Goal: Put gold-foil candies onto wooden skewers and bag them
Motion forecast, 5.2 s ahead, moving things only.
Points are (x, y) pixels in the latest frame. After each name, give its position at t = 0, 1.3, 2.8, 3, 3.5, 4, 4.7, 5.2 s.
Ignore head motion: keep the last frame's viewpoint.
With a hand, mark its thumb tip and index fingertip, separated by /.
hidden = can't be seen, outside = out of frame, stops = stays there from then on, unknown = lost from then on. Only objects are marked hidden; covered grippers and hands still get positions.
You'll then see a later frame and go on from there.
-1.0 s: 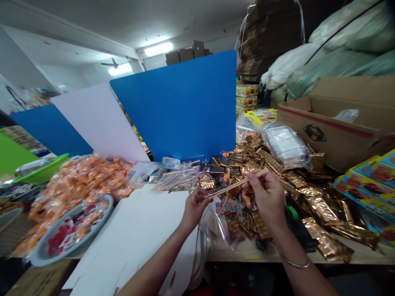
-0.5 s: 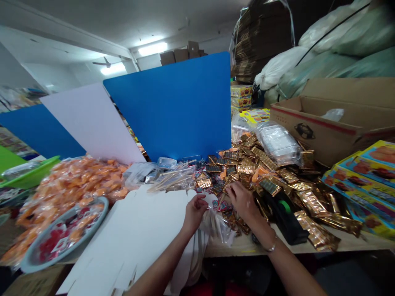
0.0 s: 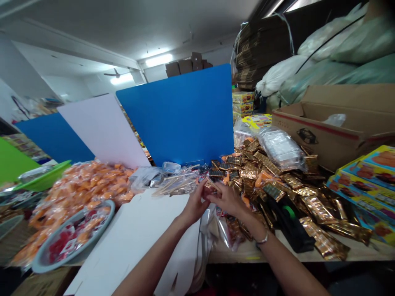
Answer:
pair of wooden skewers: (210, 189) (249, 193) (251, 215) (250, 211) (259, 207) (254, 240) (251, 225) (230, 204)
clear narrow plastic bag: hidden (212, 217) (212, 228) (213, 229) (215, 224) (215, 221) (214, 220) (219, 218)
left hand: (211, 198)/(209, 178) (214, 202)/(213, 204) (212, 215)/(212, 211) (214, 214)/(213, 209) (216, 215)/(217, 204) (218, 209)/(216, 197) (210, 208)/(217, 197) (214, 206)/(217, 185)
right hand: (211, 193)/(210, 192) (241, 183)/(232, 191) (241, 213)/(237, 218) (243, 207)/(236, 208) (257, 202)/(247, 202) (241, 228)/(232, 221) (237, 222)/(230, 217) (221, 208)/(217, 198)

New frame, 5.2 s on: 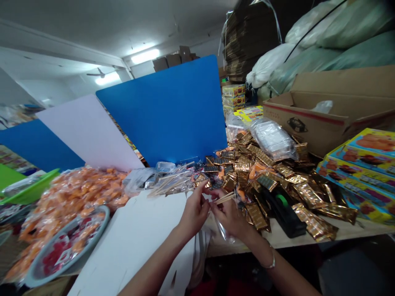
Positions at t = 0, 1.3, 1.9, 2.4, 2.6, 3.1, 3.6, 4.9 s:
pair of wooden skewers: (222, 200) (203, 229) (213, 239) (210, 248) (208, 248) (208, 247) (199, 267) hidden
clear narrow plastic bag: (212, 215) (202, 233) (212, 241) (210, 248) (208, 248) (208, 247) (199, 267) hidden
left hand: (206, 204)/(209, 182) (212, 207)/(217, 212) (214, 211)/(216, 208) (217, 220)/(220, 222) (219, 216)/(221, 214) (220, 218)/(219, 215) (220, 230)/(223, 231) unknown
right hand: (214, 206)/(210, 196) (219, 196)/(218, 179) (211, 203)/(205, 203) (216, 209)/(217, 213) (242, 187)/(242, 189) (218, 209)/(214, 211) (221, 229)/(221, 227) (239, 188)/(239, 187)

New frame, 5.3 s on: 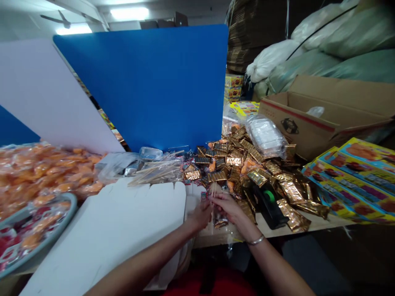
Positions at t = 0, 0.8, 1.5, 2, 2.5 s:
pair of wooden skewers: (214, 197) (260, 220) (261, 216) (245, 229) hidden
left hand: (220, 203)/(218, 214) (216, 216)/(218, 216) (225, 224)/(223, 226) (232, 229)/(228, 213) (222, 212)/(223, 219)
right hand: (209, 199)/(211, 203) (255, 223)/(251, 223) (254, 221)/(250, 219) (235, 223)/(238, 229) unknown

